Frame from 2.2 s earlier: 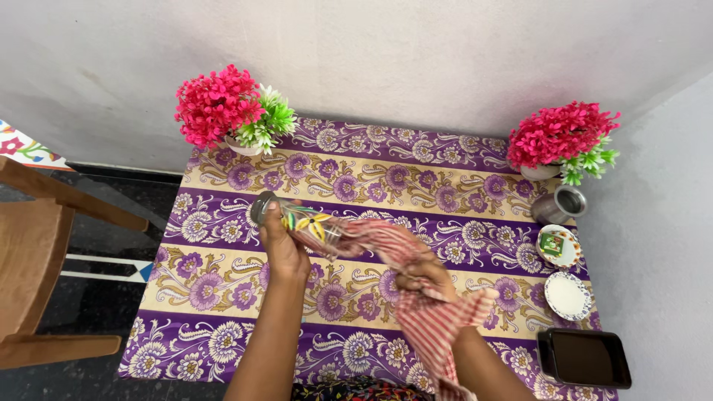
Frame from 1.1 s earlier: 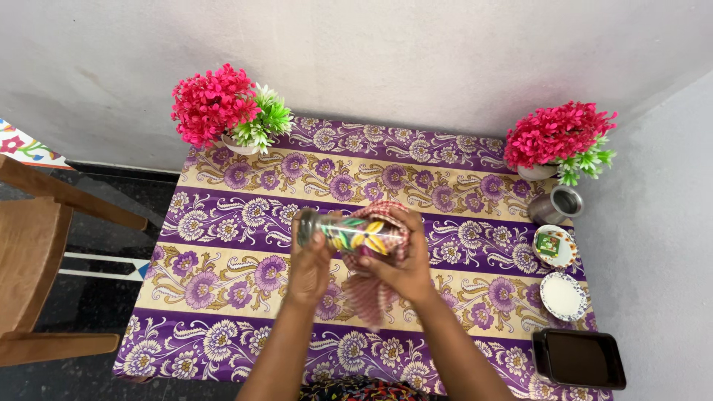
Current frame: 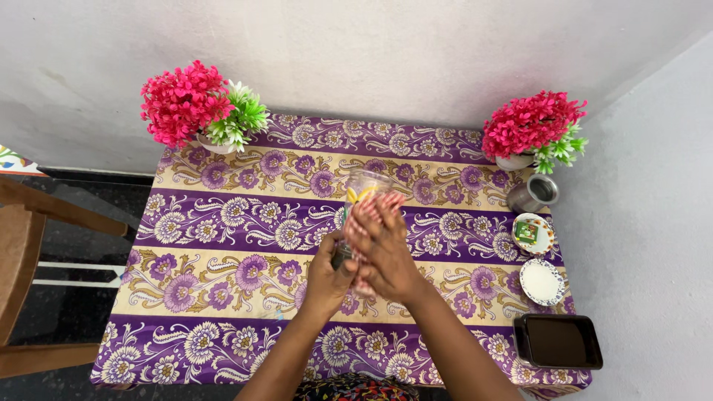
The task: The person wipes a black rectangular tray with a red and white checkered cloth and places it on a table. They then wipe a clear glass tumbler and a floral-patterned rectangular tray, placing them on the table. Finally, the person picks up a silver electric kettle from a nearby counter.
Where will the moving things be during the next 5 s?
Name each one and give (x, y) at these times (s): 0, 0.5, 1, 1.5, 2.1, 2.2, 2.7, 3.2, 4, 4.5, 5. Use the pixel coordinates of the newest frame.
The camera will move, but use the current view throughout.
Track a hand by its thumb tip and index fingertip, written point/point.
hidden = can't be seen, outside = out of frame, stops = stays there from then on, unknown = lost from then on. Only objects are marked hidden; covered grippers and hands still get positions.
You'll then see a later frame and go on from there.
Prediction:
clear glass tumbler with painted flowers: (359, 212) (354, 212) (389, 225) (403, 232) (352, 198) (364, 202) (416, 224) (466, 230) (482, 244) (516, 243) (516, 243)
red and white checkered cloth: (373, 228) (361, 275) (389, 283) (395, 298) (394, 285) (390, 281) (405, 279) (405, 279) (400, 271) (436, 254) (523, 335)
left hand: (352, 266)/(353, 237) (331, 248)/(353, 228) (388, 266)/(364, 230) (395, 266)/(374, 234) (362, 231)/(343, 211) (366, 236)/(348, 214) (405, 254)/(395, 227) (399, 278)/(392, 245) (375, 252)/(374, 249) (396, 234)/(402, 237) (478, 287)/(478, 291)
right hand: (359, 261)/(350, 225) (363, 269)/(369, 225) (391, 227)/(370, 227) (392, 243)/(375, 243) (393, 258)/(388, 262) (390, 269)/(393, 253) (405, 248)/(421, 213) (446, 244)/(467, 224) (464, 258)/(488, 242) (418, 298)/(445, 263) (516, 337)/(509, 332)

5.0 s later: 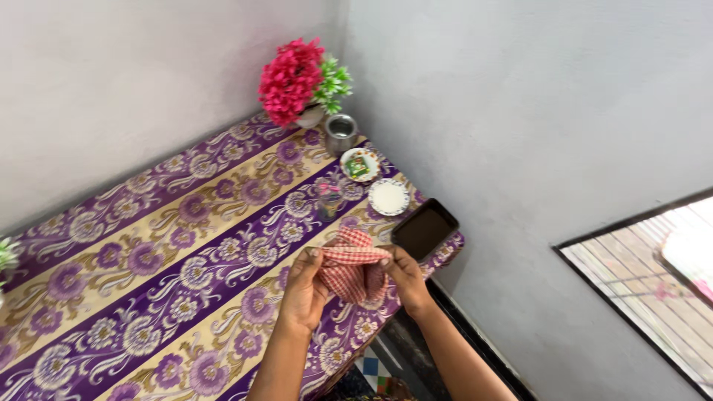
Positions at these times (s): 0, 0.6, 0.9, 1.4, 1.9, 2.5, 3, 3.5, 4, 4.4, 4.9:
clear glass tumbler with painted flowers: hidden hidden outside outside outside outside (626, 249) (457, 237) (288, 249) (209, 265) (195, 271)
red and white checkered cloth: (354, 267) (639, 314) outside outside outside outside (704, 317) (597, 299) (280, 285) (188, 301) (237, 327)
left hand: (320, 251)/(324, 253) (556, 287)/(553, 279) (659, 292)/(652, 279) (692, 274)/(689, 262) outside outside (609, 235)/(597, 229) (435, 237)/(427, 233) (282, 265)/(274, 266) (209, 270)/(198, 272) (159, 289)/(140, 279)
right hand: (383, 259)/(377, 259) (666, 285)/(643, 278) outside (682, 297)/outside (690, 326)/outside (682, 310)/outside (660, 305)/(675, 296) (594, 284)/(584, 254) (292, 285)/(299, 214) (230, 291)/(200, 246) (248, 302)/(221, 250)

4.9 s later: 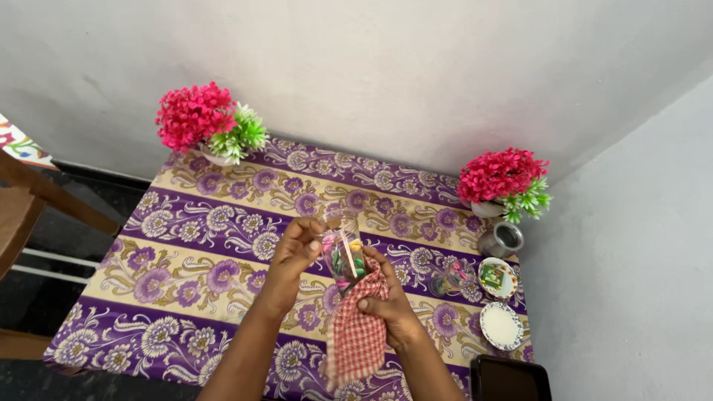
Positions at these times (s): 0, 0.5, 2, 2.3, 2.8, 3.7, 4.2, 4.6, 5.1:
clear glass tumbler with painted flowers: (344, 252) (266, 238) (187, 219) (224, 231) (175, 216) (193, 236) (200, 237) (196, 233) (192, 230)
red and white checkered cloth: (361, 325) (280, 290) (219, 246) (246, 279) (301, 249) (301, 250) (219, 227) (204, 220) (199, 235)
left hand: (324, 245)/(320, 228) (265, 232)/(266, 207) (155, 211)/(179, 168) (208, 246)/(204, 192) (199, 232)/(177, 194) (212, 250)/(194, 207) (218, 254)/(215, 214) (207, 257)/(209, 213) (200, 254)/(200, 204)
right hand: (356, 305)/(364, 252) (268, 288)/(287, 236) (189, 258)/(222, 210) (229, 254)/(259, 223) (314, 268)/(337, 256) (333, 238)/(337, 228) (256, 223)/(250, 217) (187, 270)/(186, 235) (223, 245)/(216, 208)

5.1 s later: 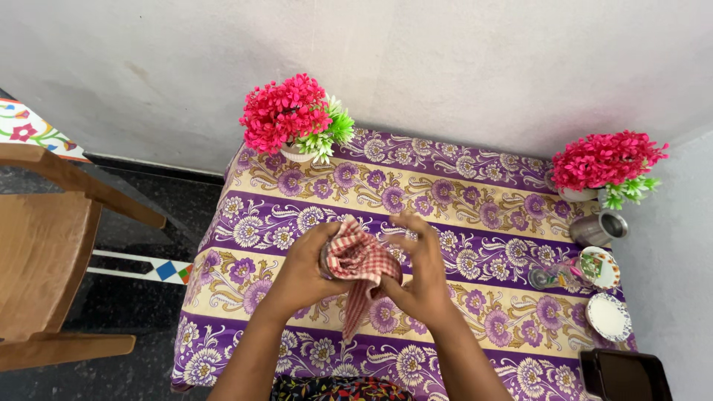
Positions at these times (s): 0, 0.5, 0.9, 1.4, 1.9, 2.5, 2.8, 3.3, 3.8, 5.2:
clear glass tumbler with painted flowers: (340, 256) (338, 253) (342, 260) (359, 241) (361, 257) (363, 258) (358, 257) (360, 251) (363, 240) (404, 275)
red and white checkered cloth: (360, 265) (358, 256) (353, 281) (375, 276) (369, 292) (360, 291) (353, 308) (352, 306) (377, 276) (424, 306)
left hand: (358, 284)/(347, 228) (360, 274)/(355, 227) (365, 290)/(379, 225) (321, 247)/(326, 216) (326, 223)/(341, 235) (331, 227)/(345, 231) (329, 216)/(340, 223) (329, 212)/(340, 219) (335, 216)/(341, 210) (382, 292)/(379, 271)
right hand: (380, 272)/(381, 237) (376, 276)/(369, 250) (364, 288)/(356, 266) (384, 258)/(398, 247) (375, 289)/(372, 273) (375, 289)/(359, 272) (372, 299)/(354, 262) (374, 296)/(365, 249) (375, 293)/(362, 262) (439, 295)/(419, 268)

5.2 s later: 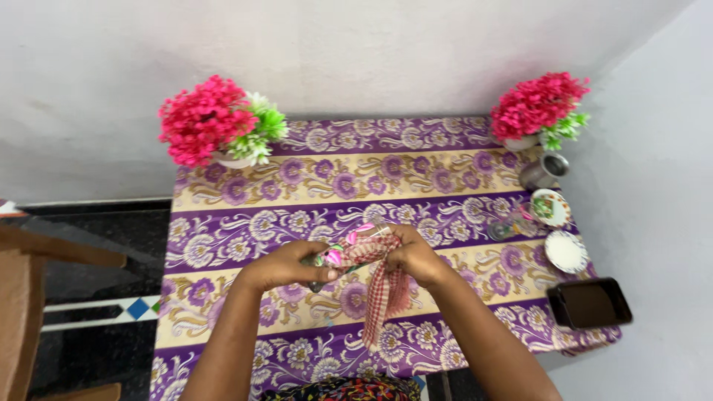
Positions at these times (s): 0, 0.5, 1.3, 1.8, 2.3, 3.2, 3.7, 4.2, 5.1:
clear glass tumbler with painted flowers: (513, 224) (513, 224) (513, 224) (513, 224) (513, 224) (503, 190) (507, 181) (529, 181) (529, 181)
clear glass tumbler with painted flowers: (351, 252) (365, 235) (459, 218) (505, 156) (493, 156) (507, 155) stops
red and white checkered cloth: (382, 276) (436, 234) (444, 265) stops
left hand: (331, 274)/(331, 254) (360, 268)/(356, 240) (433, 248)/(429, 214) (434, 273)/(422, 232) (424, 279)/(420, 242) (427, 282)/(419, 246) (428, 281)/(419, 245) (424, 278)/(416, 242) (520, 255)/(519, 244)
right hand: (390, 263)/(367, 242) (467, 247)/(463, 223) (460, 238)/(465, 189) (496, 172)/(508, 141) (485, 169)/(494, 138) (502, 202)/(506, 175) (500, 191)/(515, 162) (506, 224)/(528, 201) (693, 361)/(691, 348)

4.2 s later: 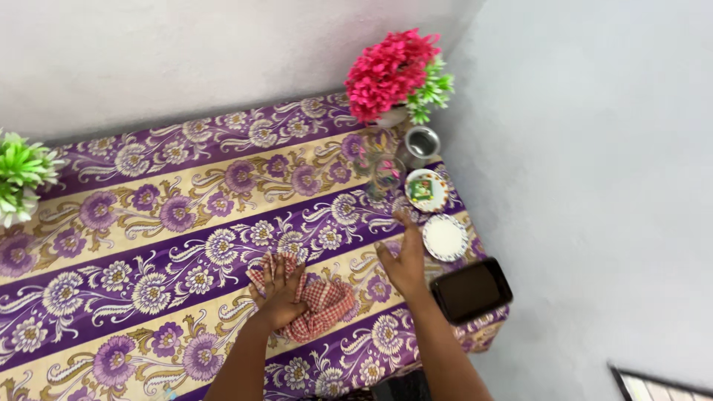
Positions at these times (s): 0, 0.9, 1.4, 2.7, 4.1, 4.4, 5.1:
red and white checkered cloth: (310, 302) (310, 302) (310, 302) (310, 302) (310, 302) (328, 293) (309, 294)
small floral rectangular tray: hidden outside outside outside outside (136, 371) (88, 323)
left hand: (309, 309)/(301, 265) (383, 289)/(386, 272) (600, 399)/(609, 392) outside/(566, 399) outside/(160, 363) outside/(92, 343) (22, 346)/(56, 302)
right hand: (380, 242)/(402, 211) (571, 388)/(572, 370) outside outside (341, 322)/(336, 297) (298, 340)/(282, 299) (335, 263)/(333, 259)

